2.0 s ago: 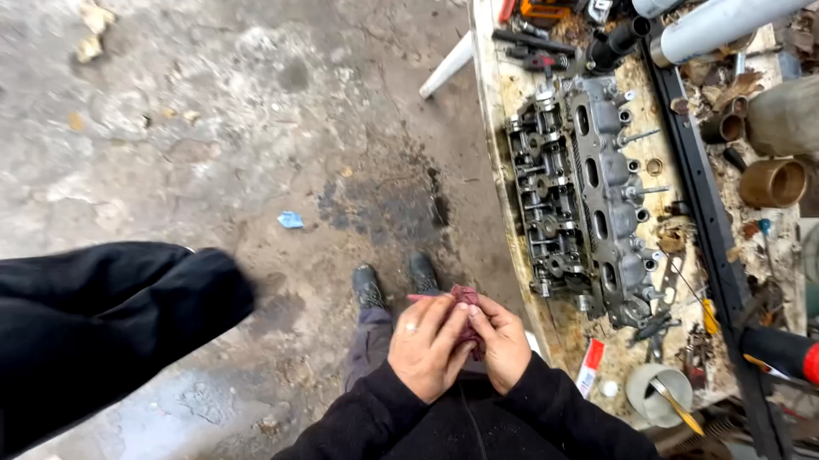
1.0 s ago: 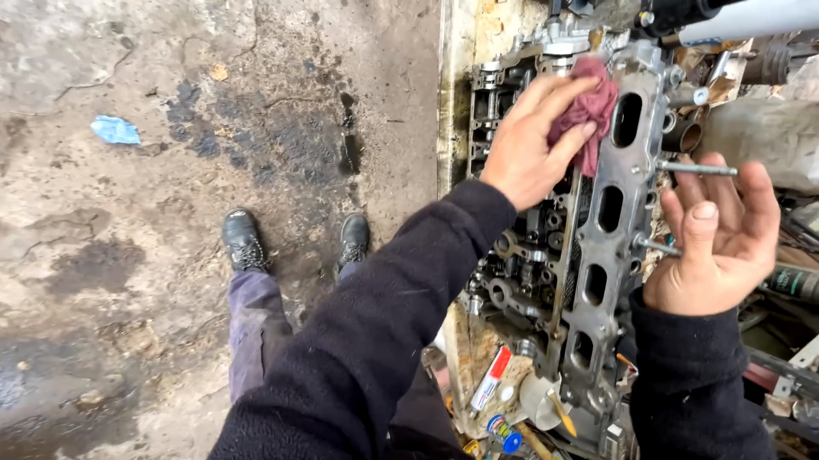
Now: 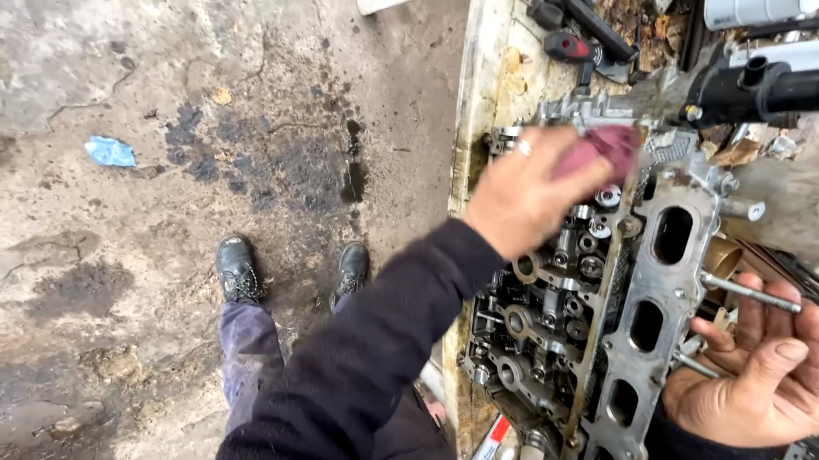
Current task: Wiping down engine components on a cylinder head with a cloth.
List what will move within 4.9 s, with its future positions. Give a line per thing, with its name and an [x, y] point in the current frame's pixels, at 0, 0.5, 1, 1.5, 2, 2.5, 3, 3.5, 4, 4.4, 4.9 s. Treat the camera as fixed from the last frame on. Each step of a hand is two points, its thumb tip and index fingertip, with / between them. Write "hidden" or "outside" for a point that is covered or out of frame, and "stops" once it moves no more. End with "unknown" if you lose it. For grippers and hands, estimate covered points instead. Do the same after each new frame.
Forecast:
maroon cloth rag: [604, 153] [609, 176] [592, 128] [603, 127] [549, 117] [601, 145] hidden hidden hidden [592, 130] [491, 114]
metal engine cylinder head: [608, 313] [604, 308] [608, 304] [614, 296] [615, 294] [615, 299] stops
left hand: [580, 174]/[610, 156] [586, 209]/[633, 175] [627, 154]/[613, 130] [631, 141]/[602, 134] [542, 66]/[540, 82] [628, 138]/[618, 125] [626, 141]/[613, 131] [634, 138]/[616, 127] [624, 140]/[609, 138] [616, 117]/[603, 124] [455, 76]/[457, 66]
right hand: [793, 343]/[795, 309] [800, 348]/[796, 305] [804, 348]/[802, 311] [786, 323]/[797, 299] [781, 322]/[796, 298] [786, 321]/[802, 301] [781, 318]/[799, 301] [781, 318]/[806, 300] [775, 320]/[802, 299] [773, 319]/[804, 300] [783, 328]/[801, 305]

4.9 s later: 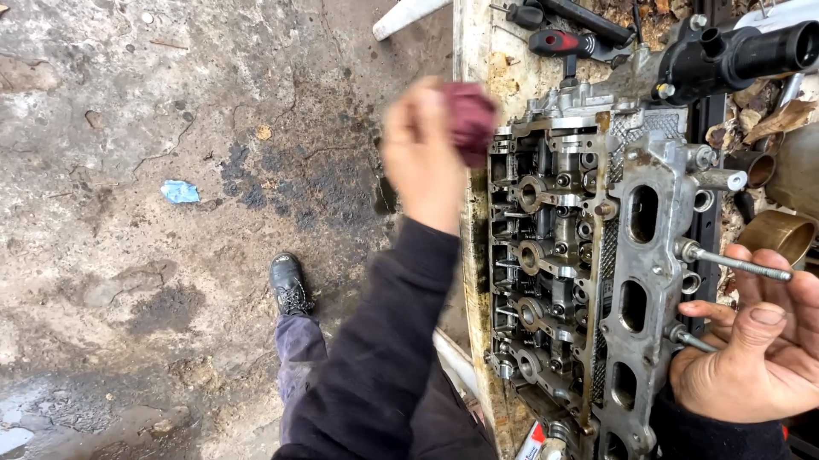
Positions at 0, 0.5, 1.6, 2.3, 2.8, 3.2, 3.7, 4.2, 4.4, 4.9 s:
maroon cloth rag: [467, 121] [568, 111] [565, 202] [562, 289] [530, 320] [540, 297] [468, 288] [503, 324] [530, 370] [534, 409]
metal engine cylinder head: [598, 287] [595, 293] [591, 298] [593, 304] [583, 302] [584, 304] [585, 304] [588, 302] [583, 298] [589, 306]
left hand: [428, 93]/[433, 83] [560, 113]/[561, 95] [550, 248]/[566, 204] [547, 293]/[574, 265] [541, 356]/[552, 320] [547, 323]/[558, 290] [502, 300]/[501, 271] [513, 343]/[519, 313] [545, 400]/[553, 364] [538, 439]/[556, 405]
right hand: [763, 306]/[787, 282] [769, 302]/[785, 275] [759, 312]/[779, 292] [769, 330]/[768, 297] [751, 327]/[772, 308] [752, 331]/[777, 308] [746, 330]/[772, 305] [759, 333]/[782, 302] [750, 330]/[774, 302] [758, 341]/[777, 306]

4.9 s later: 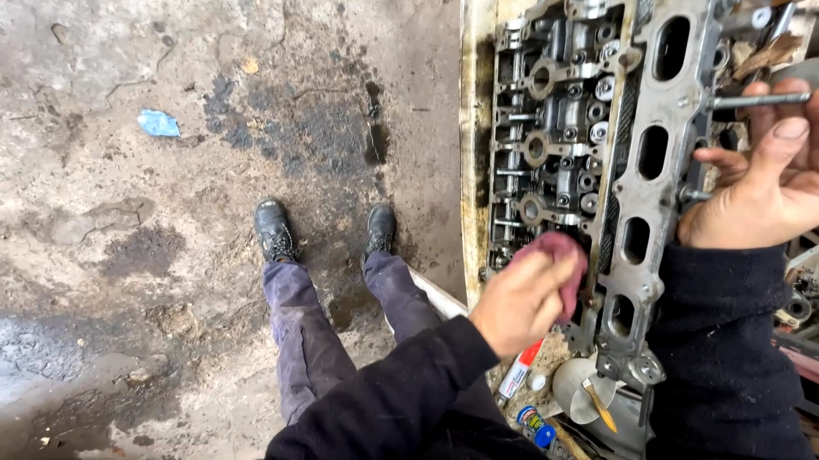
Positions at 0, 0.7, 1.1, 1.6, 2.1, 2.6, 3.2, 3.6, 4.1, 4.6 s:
maroon cloth rag: [557, 266] [553, 279] [544, 331] [521, 308] [539, 315] [527, 304] [512, 310] [468, 283] [498, 276] [506, 273]
metal engine cylinder head: [608, 156] [594, 149] [602, 147] [611, 150] [605, 148] [605, 147] [607, 150] [614, 153] [628, 150] [618, 154]
left hand: [561, 297]/[579, 255] [553, 308]/[568, 283] [541, 371]/[564, 341] [532, 349]/[545, 325] [554, 340]/[558, 309] [538, 325]/[549, 294] [516, 349]/[529, 315] [488, 326]/[496, 290] [501, 310]/[515, 275] [515, 309]/[527, 288]
right hand: [786, 133]/[801, 100] [778, 110]/[782, 83] [785, 110]/[782, 79] [788, 113]/[776, 83] [776, 115]/[769, 78] [756, 121]/[746, 96] [760, 122]/[745, 89] [768, 154]/[722, 154] [771, 147]/[730, 159] [766, 149]/[723, 153]

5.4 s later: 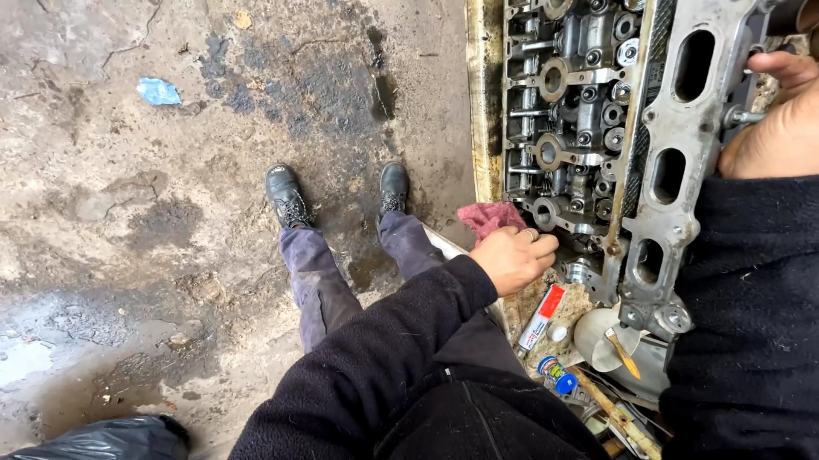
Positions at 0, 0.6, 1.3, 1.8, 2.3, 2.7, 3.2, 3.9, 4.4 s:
maroon cloth rag: [493, 222] [450, 231] [490, 225] [519, 215] [536, 217] [523, 217] [520, 208] [513, 201] [538, 251]
left hand: [534, 268]/[540, 259] [506, 259]/[513, 241] [544, 268]/[541, 255] [517, 218]/[508, 197] [535, 245]/[541, 231] [524, 239]/[528, 218] [515, 219]/[548, 206] [528, 220]/[541, 210] [556, 239]/[565, 234]
right hand: outside/[768, 82] outside/[763, 85] outside/[764, 83] [818, 76]/[761, 84] [816, 87]/[757, 97] [811, 84]/[758, 88] [810, 84]/[753, 96] outside outside/[809, 24]

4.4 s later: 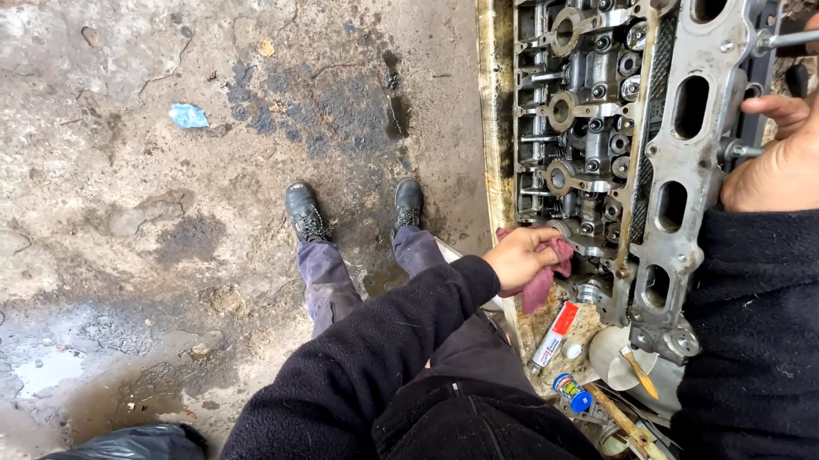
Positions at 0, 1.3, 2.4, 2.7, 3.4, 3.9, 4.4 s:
maroon cloth rag: [544, 264] [526, 233] [548, 224] [542, 181] [513, 159] [524, 171] [484, 182]
left hand: [562, 253]/[571, 248] [528, 263]/[532, 233] [552, 197]/[564, 194] [538, 185]/[544, 181] [532, 179]/[534, 164] [543, 195]/[545, 179] [510, 200]/[510, 177]
right hand: outside/[807, 42] outside/[766, 124] [808, 122]/[782, 94] [811, 120]/[757, 125] [809, 103]/[779, 81] [817, 70]/[794, 31] [814, 77]/[796, 38]

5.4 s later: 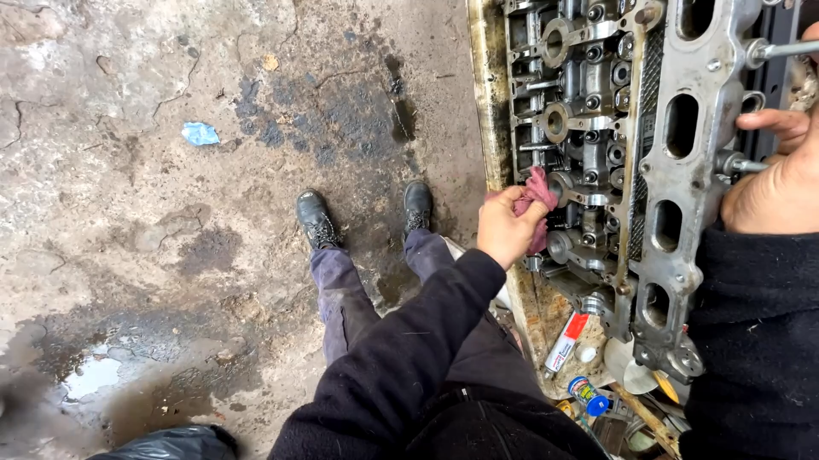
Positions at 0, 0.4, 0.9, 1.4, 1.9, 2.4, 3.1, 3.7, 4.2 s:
maroon cloth rag: [535, 202] [505, 185] [532, 174] [525, 148] [553, 158] [501, 115] [475, 270] [445, 397] [485, 355]
metal engine cylinder head: [635, 133] [637, 133] [636, 136] [639, 144] [651, 152] [677, 162] [594, 135] [582, 159] [634, 163]
left hand: [549, 203]/[544, 198] [522, 192]/[524, 187] [563, 191]/[548, 188] [543, 186]/[534, 178] [545, 194]/[563, 185] [506, 145]/[490, 135] [470, 316]/[490, 316] [416, 422]/[420, 427] [477, 392]/[492, 378]
right hand: outside/[799, 82] outside/[798, 78] outside/[810, 69] outside [816, 111]/outside outside [462, 423]/[460, 388] [623, 385]/[618, 366] [805, 139]/[768, 135]

